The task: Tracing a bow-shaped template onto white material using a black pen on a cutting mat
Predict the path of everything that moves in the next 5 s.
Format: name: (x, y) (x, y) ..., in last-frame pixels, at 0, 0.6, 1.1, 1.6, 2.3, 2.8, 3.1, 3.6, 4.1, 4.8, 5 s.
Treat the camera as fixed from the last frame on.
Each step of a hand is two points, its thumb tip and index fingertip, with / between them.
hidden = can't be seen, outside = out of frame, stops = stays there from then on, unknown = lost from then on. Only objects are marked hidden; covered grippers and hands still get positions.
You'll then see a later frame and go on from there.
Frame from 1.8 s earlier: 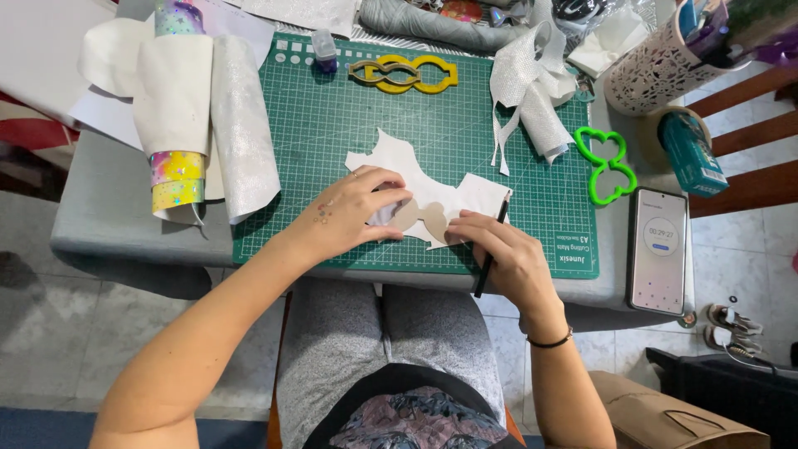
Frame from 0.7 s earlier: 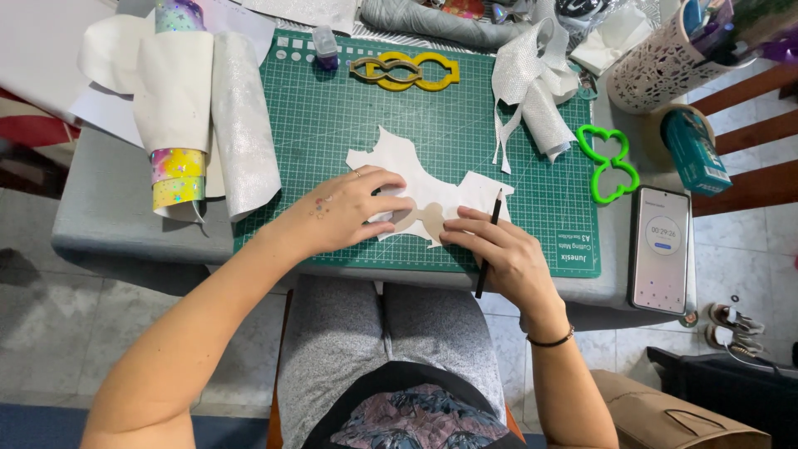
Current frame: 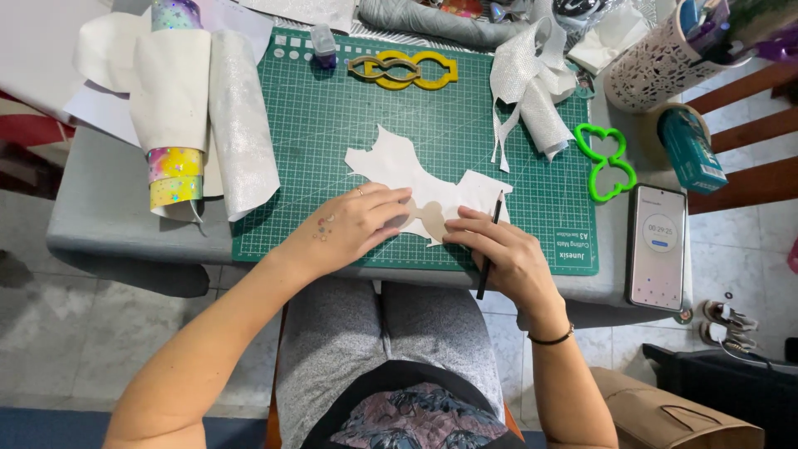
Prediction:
black pencil: (490, 244) (490, 245) (491, 245) (485, 238) (485, 238) (484, 240) (483, 243) (526, 204) (474, 201) (462, 205) (467, 205)
cardboard butterfly template: (419, 216) (418, 216) (419, 215) (418, 215) (417, 214) (419, 213) (418, 213) (416, 215) (408, 216) stops
left hand: (397, 230)/(407, 213) (390, 229)/(411, 194) (393, 228)/(412, 190) (392, 228)/(412, 190) (392, 229)/(410, 186) (402, 231)/(414, 208) (444, 268)/(435, 227) (442, 265)/(434, 227) (434, 268)/(433, 236) stops
right hand: (469, 235)/(445, 238) (469, 235)/(445, 242) (471, 236)/(445, 239) (444, 239)/(445, 231) (444, 236)/(443, 232) (448, 236)/(444, 234) (449, 237)/(442, 237) (494, 182)/(482, 177) (445, 197)/(464, 196) (431, 204)/(453, 200) (437, 200)/(457, 200)

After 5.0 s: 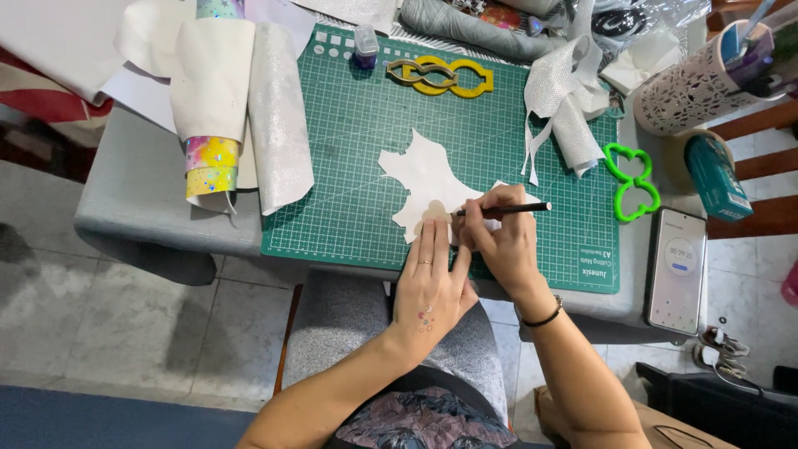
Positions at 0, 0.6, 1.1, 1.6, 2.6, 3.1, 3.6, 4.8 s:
black pencil: (501, 210) (483, 196) (473, 201) (473, 200) (473, 203) (469, 210) (462, 217) (524, 216)
left hand: (467, 274)/(464, 241) (467, 276)/(464, 240) (466, 279)/(463, 240) (463, 279)/(462, 240) (466, 282)/(462, 245) (464, 283)/(462, 243) (463, 285)/(462, 249) (437, 220)/(443, 227)
right hand: (471, 203)/(491, 204) (451, 191)/(472, 191) (441, 194)/(462, 195) (441, 194)/(462, 194) (444, 200)/(465, 199) (438, 210)/(458, 207) (432, 220)/(451, 217) (491, 214)/(510, 209)

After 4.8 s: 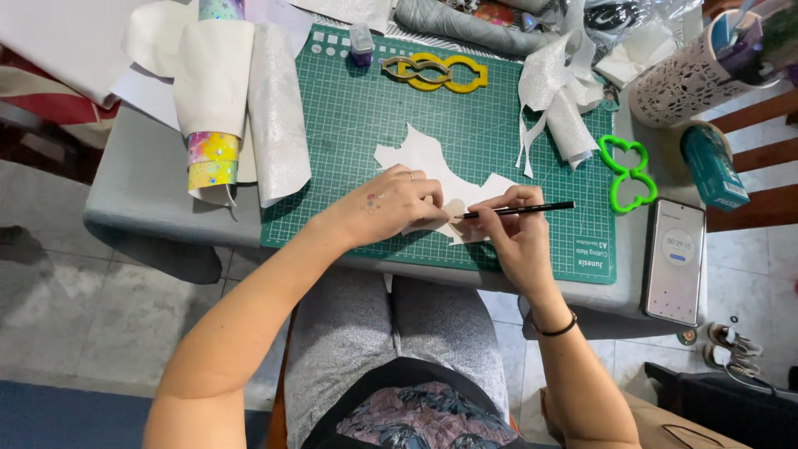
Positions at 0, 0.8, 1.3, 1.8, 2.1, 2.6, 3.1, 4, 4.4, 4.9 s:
black pencil: (515, 210) (482, 210) (463, 216) (483, 195) (486, 198) (492, 207) (510, 225) (520, 220) (535, 191) (501, 172)
left hand: (430, 215)/(436, 222) (423, 227)/(444, 213) (423, 224)/(444, 213) (424, 224)/(446, 211) (424, 225)/(446, 212) (423, 221)/(447, 213) (430, 216)/(443, 211) (436, 230)/(462, 221) (429, 241)/(465, 220) (434, 257)/(459, 220)
right hand: (482, 209)/(501, 203) (441, 214)/(465, 210) (428, 219)/(449, 214) (448, 203)/(469, 199) (454, 202)/(474, 199) (459, 208)/(479, 204) (474, 226)/(494, 223) (488, 224)/(508, 221) (502, 193)/(517, 189) (471, 180)/(490, 171)

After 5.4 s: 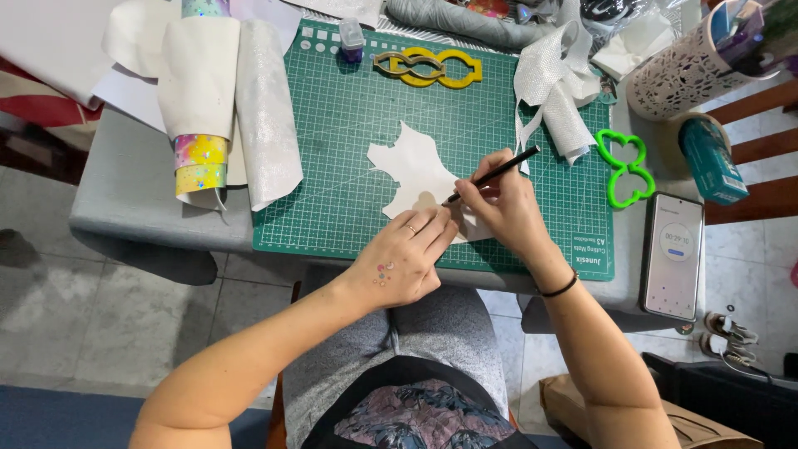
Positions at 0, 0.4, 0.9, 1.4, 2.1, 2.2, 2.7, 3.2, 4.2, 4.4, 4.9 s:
black pencil: (491, 176) (502, 181) (506, 201) (511, 211) (516, 227) (517, 228) (517, 232) (607, 262) (647, 287) (643, 285) (640, 279)
cardboard butterfly template: (440, 208) (441, 208) (440, 209) (440, 208) (438, 207) (440, 206) (438, 206) (438, 215) (372, 112) (404, 133) (486, 115)
left hand: (435, 262)/(459, 222) (434, 260)/(460, 220) (435, 260)/(460, 219) (436, 260)/(462, 218) (438, 264)/(460, 219) (439, 267)/(460, 219) (439, 267)/(460, 221) (426, 213)/(423, 182) (361, 127)/(355, 114) (374, 148)/(383, 144) (461, 127)/(470, 94)
right hand: (460, 184)/(482, 175) (471, 183)/(492, 179) (476, 193)/(497, 196) (482, 201)/(501, 207) (486, 215)/(503, 221) (487, 216)/(504, 223) (483, 222)/(502, 229) (589, 236)/(600, 245) (632, 263)/(646, 270) (627, 262)/(641, 270) (618, 255)/(631, 263)

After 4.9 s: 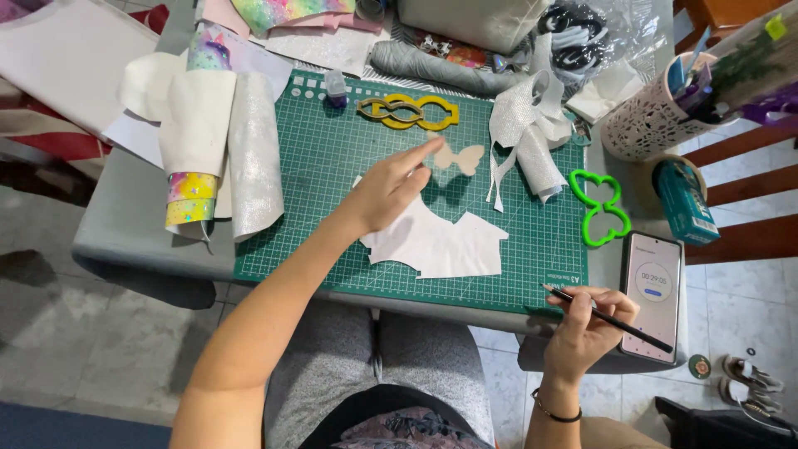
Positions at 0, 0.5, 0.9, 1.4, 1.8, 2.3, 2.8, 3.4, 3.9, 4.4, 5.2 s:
black pencil: (608, 318) (604, 320) (614, 322) (529, 252) (544, 240) (527, 239) (526, 237) (524, 238) (524, 239) (523, 240) (510, 212)
cardboard butterfly template: (456, 157) (462, 139) stops
small gray bow-shaped cutter: (390, 111) (399, 111) (410, 100) (477, 229) (486, 223) (469, 226) (469, 225) (467, 226) (467, 225) (467, 226) (460, 230)
left hand: (428, 169)/(441, 138) (387, 129)/(386, 102) (396, 123)/(387, 98) (460, 238)/(459, 217) (454, 253)/(443, 218) (453, 245)/(440, 217) (452, 242)/(446, 217) (458, 258)/(447, 208) (454, 242)/(446, 217) stops
right hand: (587, 293)/(599, 301) (581, 295)/(596, 302) (595, 294)/(607, 296) (491, 242)/(492, 209) (505, 236)/(507, 210) (489, 235)/(488, 212) (485, 237)/(486, 212) (484, 237)/(484, 214) (484, 236)/(486, 215) (484, 237)/(486, 214) (472, 225)/(489, 216)

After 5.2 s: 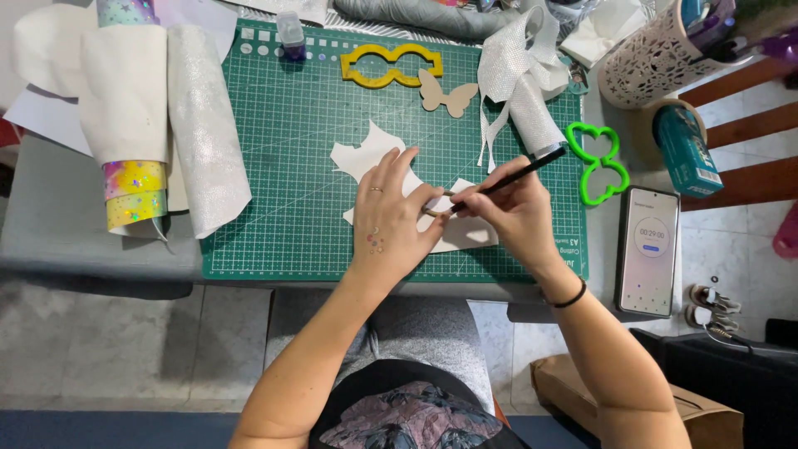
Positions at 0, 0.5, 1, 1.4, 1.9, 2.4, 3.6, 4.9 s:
black pencil: (507, 180) (596, 171) (526, 218) (526, 219) (547, 202) (489, 191) (488, 192) (507, 161)
right hand: (466, 197)/(485, 185) (550, 151)/(565, 150) (488, 207)/(489, 182) (488, 206)/(490, 183) (492, 192)/(505, 186) (446, 192)/(468, 191) (448, 196)/(467, 195) (471, 178)/(484, 172)

